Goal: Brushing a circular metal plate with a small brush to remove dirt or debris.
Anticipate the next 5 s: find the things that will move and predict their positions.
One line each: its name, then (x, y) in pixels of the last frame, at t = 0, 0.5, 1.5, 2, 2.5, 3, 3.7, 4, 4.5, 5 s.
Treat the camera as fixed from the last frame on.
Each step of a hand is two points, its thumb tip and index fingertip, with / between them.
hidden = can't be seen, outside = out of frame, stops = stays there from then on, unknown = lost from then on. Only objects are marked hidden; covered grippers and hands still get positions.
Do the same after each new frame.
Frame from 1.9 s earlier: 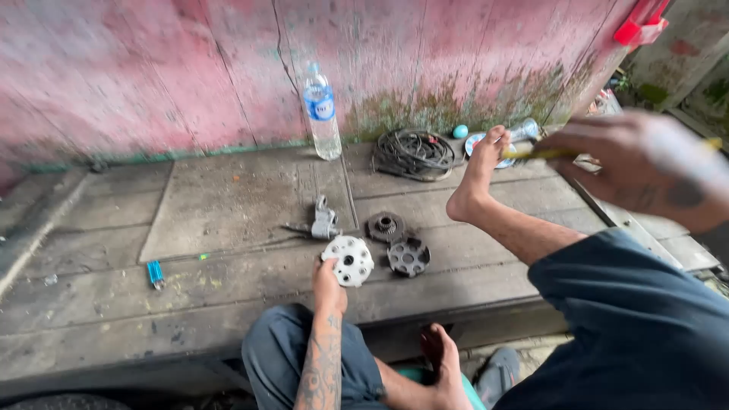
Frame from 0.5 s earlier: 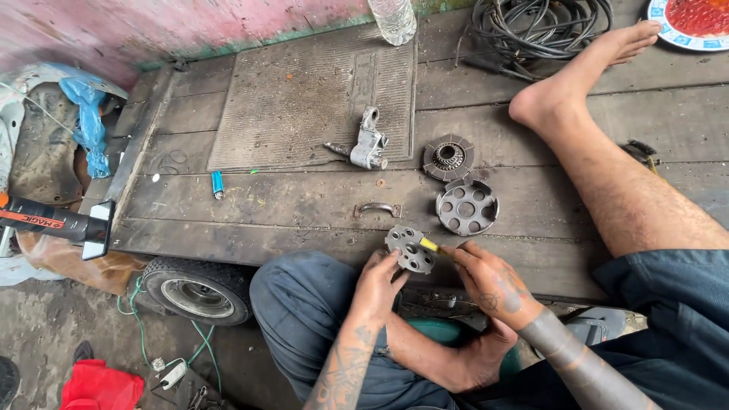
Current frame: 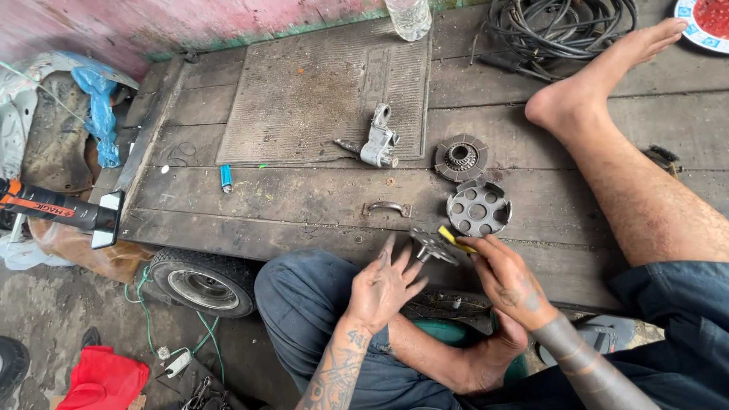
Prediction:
round silver metal plate with holes: (434, 246) (433, 243) (418, 246) (423, 245) (425, 244) (423, 243) (418, 246) (416, 244) (415, 245) (416, 250)
small yellow-handled brush: (473, 251) (460, 266) (468, 266) (478, 264) (471, 272) (465, 278) (481, 278) (479, 274) (469, 286) (478, 283)
left hand: (385, 252)/(394, 228) (399, 282)/(374, 231) (425, 278)/(405, 222) (429, 276)/(409, 220) (433, 276)/(411, 222) (430, 272)/(407, 220) (410, 244)/(412, 220) (405, 239)/(409, 218) (404, 237)/(410, 217) (403, 243)/(410, 222)
right hand: (469, 256)/(458, 240) (449, 262)/(450, 258) (463, 272)/(451, 264) (466, 271)/(453, 262) (463, 272)/(454, 266) (467, 280)/(451, 261) (465, 283)/(454, 267) (465, 276)/(455, 261) (460, 285)/(448, 266) (464, 287)/(448, 271)

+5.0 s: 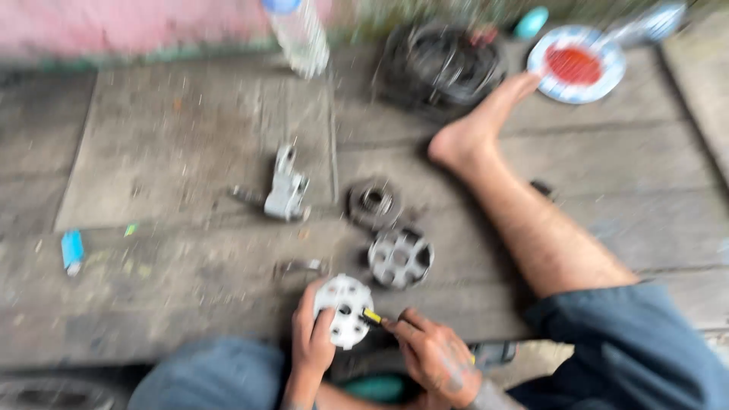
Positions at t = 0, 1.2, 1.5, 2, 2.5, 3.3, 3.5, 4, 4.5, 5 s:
small yellow-handled brush: (412, 336) (416, 331) (411, 351) (411, 338) (418, 331) (422, 329) (415, 333) (405, 342) (410, 343) (414, 335)
right hand: (399, 343)/(380, 328) (396, 338)/(381, 323) (397, 353)/(380, 337) (390, 344)/(377, 328) (397, 341)/(384, 322) (400, 342)/(379, 323) (392, 345)/(374, 329) (383, 341)/(370, 325) (392, 343)/(378, 325) (393, 342)/(380, 324)

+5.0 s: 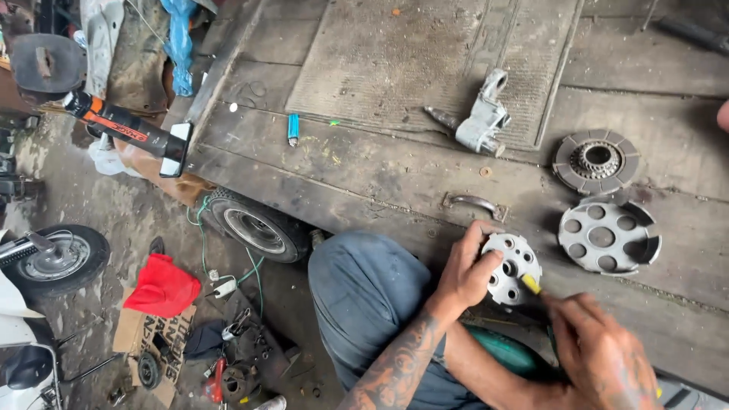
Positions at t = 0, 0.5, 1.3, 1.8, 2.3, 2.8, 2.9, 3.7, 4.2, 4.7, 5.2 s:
small yellow-handled brush: (581, 328) (575, 325) (571, 326) (571, 328) (572, 329) (578, 323) (553, 337) (585, 323) (581, 330) (562, 334) (577, 325)
left hand: (497, 253)/(501, 235) (496, 236)/(499, 223) (512, 226)/(505, 229) (512, 318)/(487, 239) (507, 305)/(486, 237) (508, 301)/(485, 231) (507, 298)/(485, 229) stops
right hand: (549, 322)/(540, 298) (543, 321)/(532, 298) (547, 315)/(534, 309) (549, 310)/(541, 311) (542, 320)/(529, 296) (548, 326)/(538, 317) (546, 335)/(532, 319) (555, 326)/(547, 311) (561, 322)/(545, 313) (551, 324)/(541, 310) (551, 316)/(539, 297)

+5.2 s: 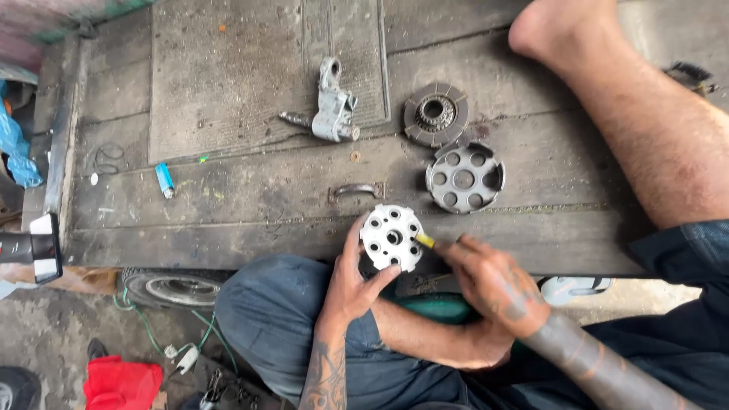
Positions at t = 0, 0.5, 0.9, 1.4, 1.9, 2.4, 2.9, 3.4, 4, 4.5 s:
small yellow-handled brush: (472, 266) (471, 264) (463, 258) (454, 244) (448, 238) (435, 232) (431, 234) stops
left hand: (397, 269)/(367, 214) (399, 269)/(368, 211) (398, 271)/(368, 214) (398, 271)/(368, 213) (400, 271)/(369, 213) (405, 275)/(377, 224) (406, 273)/(381, 224) (404, 275)/(379, 226) (406, 274)/(384, 234) (401, 273)/(389, 246)
right hand: (449, 268)/(436, 255) (446, 261)/(438, 259) (435, 264)/(429, 261) (430, 250)/(419, 247) (425, 238)/(413, 233) (415, 238)/(399, 229) (416, 232)/(397, 222) (413, 233)/(395, 225) (408, 242)/(395, 236) (411, 244)/(392, 237)

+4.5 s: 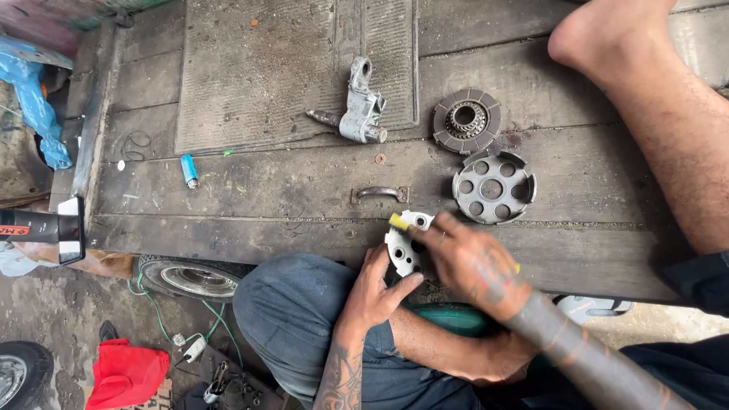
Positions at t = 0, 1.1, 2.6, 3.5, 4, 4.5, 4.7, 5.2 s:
small yellow-handled brush: (451, 244) (456, 240) (445, 266) (482, 221) (495, 225) (502, 210) (502, 201) (478, 212)
left hand: (421, 279)/(409, 250) (414, 274)/(411, 251) (410, 264)/(405, 244) (417, 266)/(411, 233) (417, 240)/(424, 226) (418, 240)/(426, 228) (416, 236)/(424, 223) (415, 235)/(420, 221)
right hand: (432, 250)/(412, 242) (434, 255)/(417, 245) (438, 268)/(417, 266) (469, 227)/(455, 211) (481, 232)/(470, 222) (464, 227)/(460, 221) (459, 225)/(456, 217) (447, 224)/(443, 221)

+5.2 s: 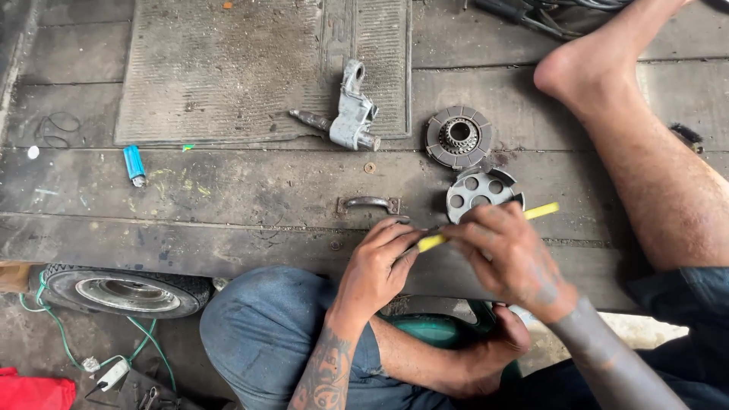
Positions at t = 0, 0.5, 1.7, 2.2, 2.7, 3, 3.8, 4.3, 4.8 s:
small yellow-handled brush: (487, 227) (487, 231) (484, 227) (487, 226) (483, 228) (496, 219) (494, 220) (484, 230) (493, 240)

